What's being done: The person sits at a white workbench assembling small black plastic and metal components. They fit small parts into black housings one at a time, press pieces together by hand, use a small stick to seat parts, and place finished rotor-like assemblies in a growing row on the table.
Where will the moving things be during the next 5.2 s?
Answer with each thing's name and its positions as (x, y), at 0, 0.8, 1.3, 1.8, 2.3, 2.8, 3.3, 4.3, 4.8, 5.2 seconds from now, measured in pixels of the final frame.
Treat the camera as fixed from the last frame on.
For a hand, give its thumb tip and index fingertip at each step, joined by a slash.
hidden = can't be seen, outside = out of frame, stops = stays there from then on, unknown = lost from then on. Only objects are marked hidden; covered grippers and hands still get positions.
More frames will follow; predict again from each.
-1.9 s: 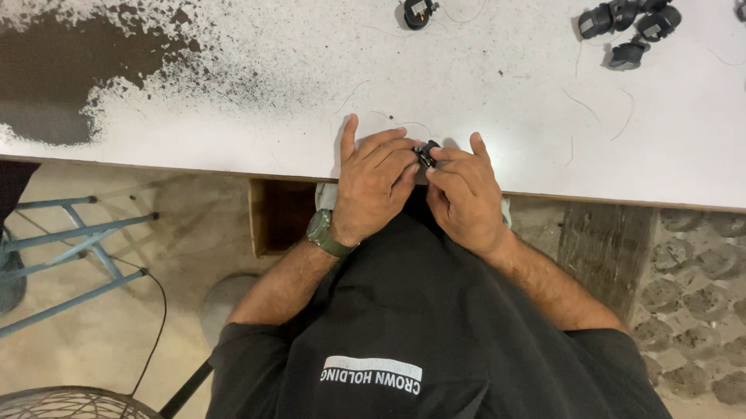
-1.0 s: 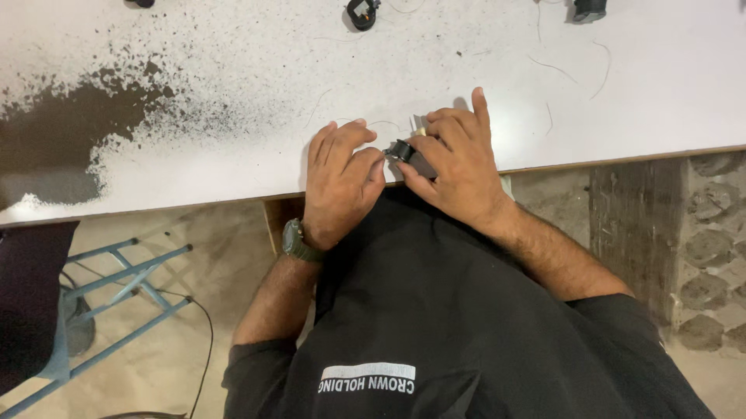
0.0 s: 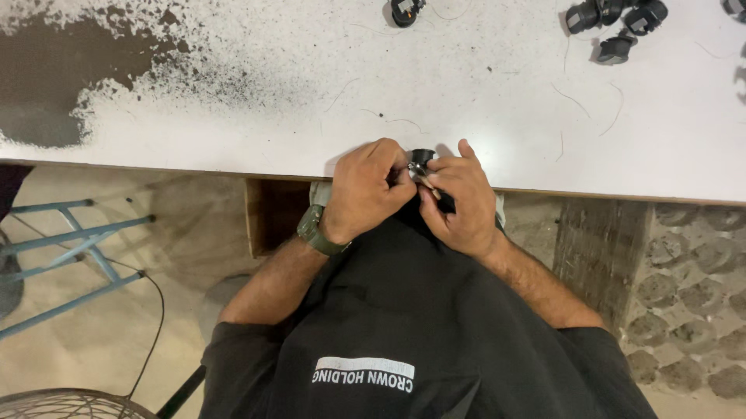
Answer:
small blade with taped handle: (430, 187) (470, 137) (484, 125) (437, 127) (435, 140) (471, 169) (429, 175) (423, 181) (421, 177) (445, 130)
small black coil bobbin: (422, 162) (458, 122) (584, 64) stops
small black coil bobbin: (404, 10) (404, 10) (415, 53) (420, 157) (429, 157) (425, 155) (422, 156) (418, 159) (417, 159) (425, 160)
left hand: (404, 171)/(396, 167) (404, 142)/(395, 131) (401, 69)/(406, 44) (413, 170)/(405, 147) (410, 167)/(409, 155) (410, 173)/(410, 167) (406, 171)/(407, 168) (403, 173)/(403, 166) (401, 171)/(401, 163) (404, 164)/(415, 144)
right hand: (424, 188)/(428, 180) (472, 149)/(477, 142) (481, 146)/(473, 134) (415, 177)/(428, 140) (419, 174)/(429, 151) (468, 179)/(467, 173) (428, 182)/(434, 177) (424, 184)/(428, 188) (422, 182)/(425, 182) (436, 177)/(438, 145)

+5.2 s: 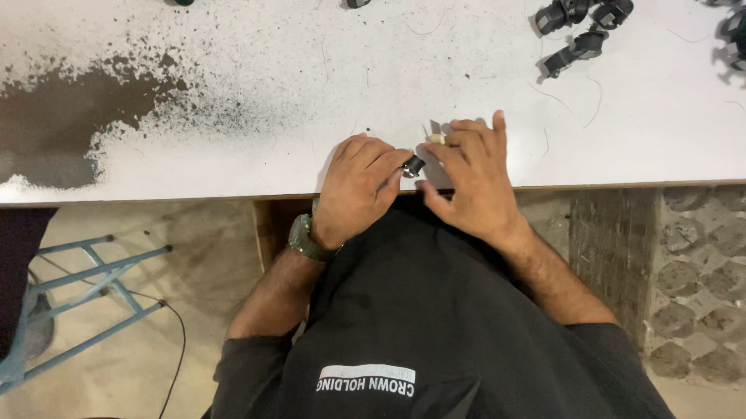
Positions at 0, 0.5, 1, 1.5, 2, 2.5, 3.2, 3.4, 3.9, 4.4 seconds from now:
small blade with taped handle: (436, 136) (423, 144) (419, 148) (418, 148) (415, 150) (441, 149) (434, 195) (433, 195) (471, 152) (475, 130)
small black coil bobbin: (413, 166) (411, 169) (409, 172) (407, 171) (408, 173) (412, 170) (422, 172) (422, 172) (458, 127) (544, 43)
small black coil bobbin: (357, 2) hidden hidden hidden hidden hidden hidden hidden hidden (389, 38)
left hand: (398, 173)/(408, 153) (390, 174)/(390, 166) (396, 179)/(393, 170) (391, 182)/(390, 175) (395, 184)/(398, 176) (394, 178)/(388, 173) (408, 182)/(400, 182) (409, 181)/(401, 181) (403, 154)/(398, 156) (394, 54)/(394, 32)
right hand: (432, 183)/(430, 152) (413, 185)/(418, 158) (410, 186)/(414, 163) (407, 188)/(414, 163) (406, 189)/(411, 164) (425, 185)/(434, 162) (431, 196)/(437, 193) (431, 196)/(438, 194) (465, 155)/(471, 149) (478, 148)/(469, 137)

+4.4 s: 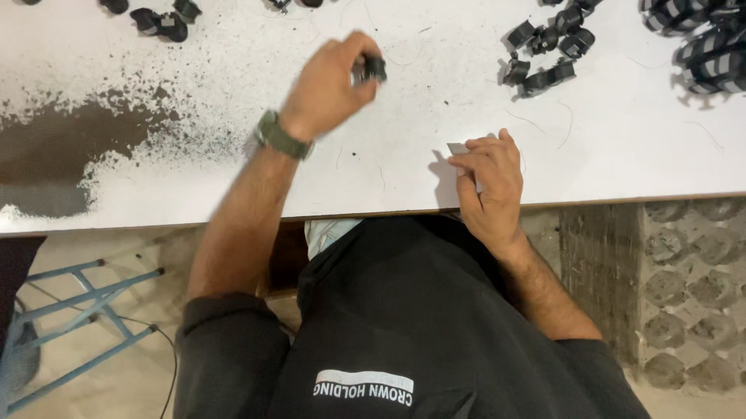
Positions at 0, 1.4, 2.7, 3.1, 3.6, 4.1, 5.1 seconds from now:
small blade with taped handle: (458, 151) (423, 207) (415, 203) (413, 198) (420, 164) (414, 167) (418, 213)
small black coil bobbin: (372, 69) (406, 181) (406, 182) (403, 180) (399, 183) (396, 185) (406, 189)
left hand: (379, 81)/(378, 61) (396, 197)/(393, 190) (393, 197)/(395, 193) (384, 198)/(383, 194) (387, 182)/(384, 179) (381, 199)/(381, 198) (393, 198)/(385, 196)
right hand: (462, 168)/(453, 158) (417, 206)/(420, 199) (416, 206)/(417, 207) (415, 203)/(413, 199) (406, 198)/(409, 177) (401, 202)/(407, 180) (413, 213)/(415, 207)

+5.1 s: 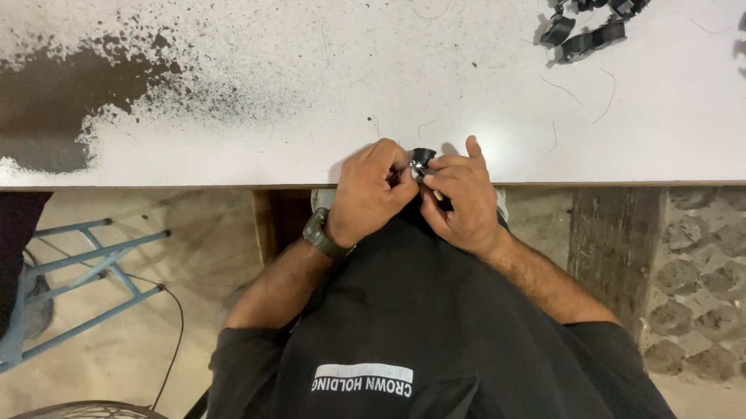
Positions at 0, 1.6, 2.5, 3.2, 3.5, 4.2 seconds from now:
small blade with taped handle: (431, 187) (470, 125) (470, 125) (423, 119) (418, 129) (551, 96)
small black coil bobbin: (422, 161) (532, 32) stops
small black coil bobbin: hidden hidden (358, 123) (383, 144) (399, 165) (401, 145)
bunch of black coil bobbins: hidden outside (375, 53) (375, 53) (375, 53) (380, 49)
left hand: (406, 170)/(399, 167) outside (357, 137)/(351, 115) (389, 166)/(381, 137) (382, 170)/(396, 156) (406, 160)/(399, 81)
right hand: (426, 187)/(430, 181) (470, 136)/(477, 122) (471, 141)/(467, 135) (408, 162)/(410, 131) (415, 179)/(409, 143) (529, 124)/(531, 118)

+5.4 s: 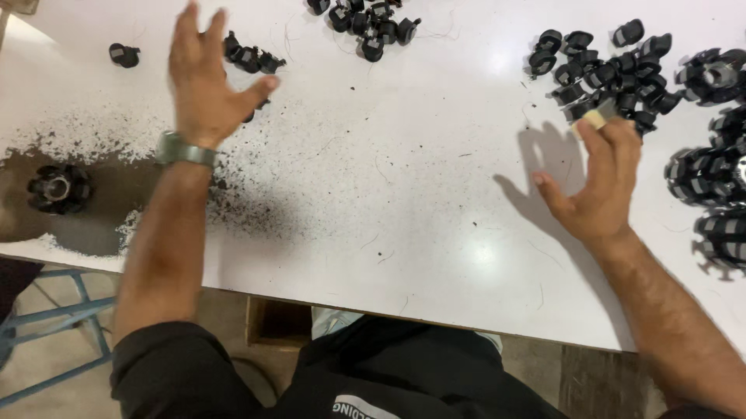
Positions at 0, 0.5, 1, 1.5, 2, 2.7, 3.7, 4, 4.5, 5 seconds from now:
small blade with taped handle: (598, 115) (500, 174) (420, 133) (494, 222) (539, 256) (432, 262) (430, 285) stops
round black stator with metal hub: (59, 189) (59, 189) (59, 189) (159, 179) (365, 248) (403, 263) (407, 267) stops
left hand: (291, 74)/outside outside (207, 60)/(143, 14) (181, 189)/(146, 154) (370, 282)/(355, 198) (408, 277)/(399, 264) (407, 277)/(403, 266) (408, 277)/(403, 266) (410, 281)/(407, 271) (409, 273)/(403, 269)
right hand: (535, 170)/(579, 119) (481, 238)/(495, 184) (409, 209)/(414, 149) (474, 287)/(480, 238) (525, 274)/(537, 262) (428, 274)/(441, 261) (427, 286)/(434, 277) stops

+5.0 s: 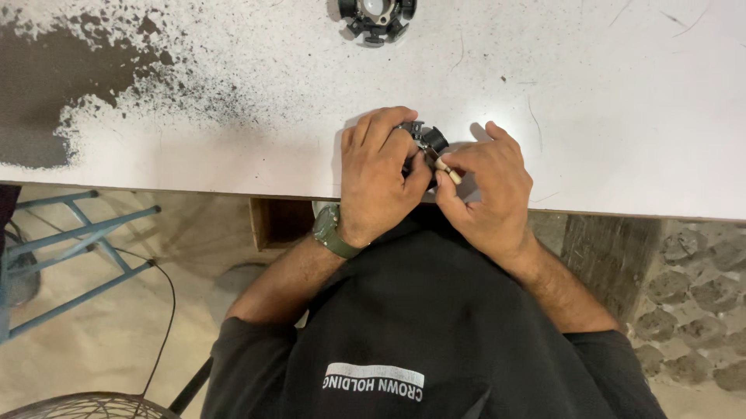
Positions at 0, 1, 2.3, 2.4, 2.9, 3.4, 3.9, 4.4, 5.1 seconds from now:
small blade with taped handle: (445, 170) (448, 162) (440, 173) (438, 172) (437, 174) (463, 167) (571, 118) (462, 149) (453, 156)
round black stator with metal hub: (417, 155) (416, 155) (418, 164) (418, 164) (417, 162) (446, 157) (557, 117) (572, 111) (572, 111)
round black stator with metal hub: (377, 10) (377, 10) (377, 10) (377, 10) (377, 10) (377, 10) (414, 77) (426, 140) (427, 139)
left hand: (419, 157)/(412, 153) (404, 146)/(399, 135) (393, 162)/(393, 154) (395, 162)/(393, 158) (404, 169)/(395, 162) (399, 116)/(372, 91) (430, 132)/(421, 10) (425, 151)/(410, 135) (422, 144)/(423, 124)
right hand: (442, 171)/(449, 159) (440, 159)/(447, 152) (430, 169)/(433, 163) (430, 169)/(433, 162) (432, 172)/(436, 165) (456, 161)/(459, 156) (567, 122)/(578, 118) (460, 155)/(473, 146) (447, 157)/(453, 145)

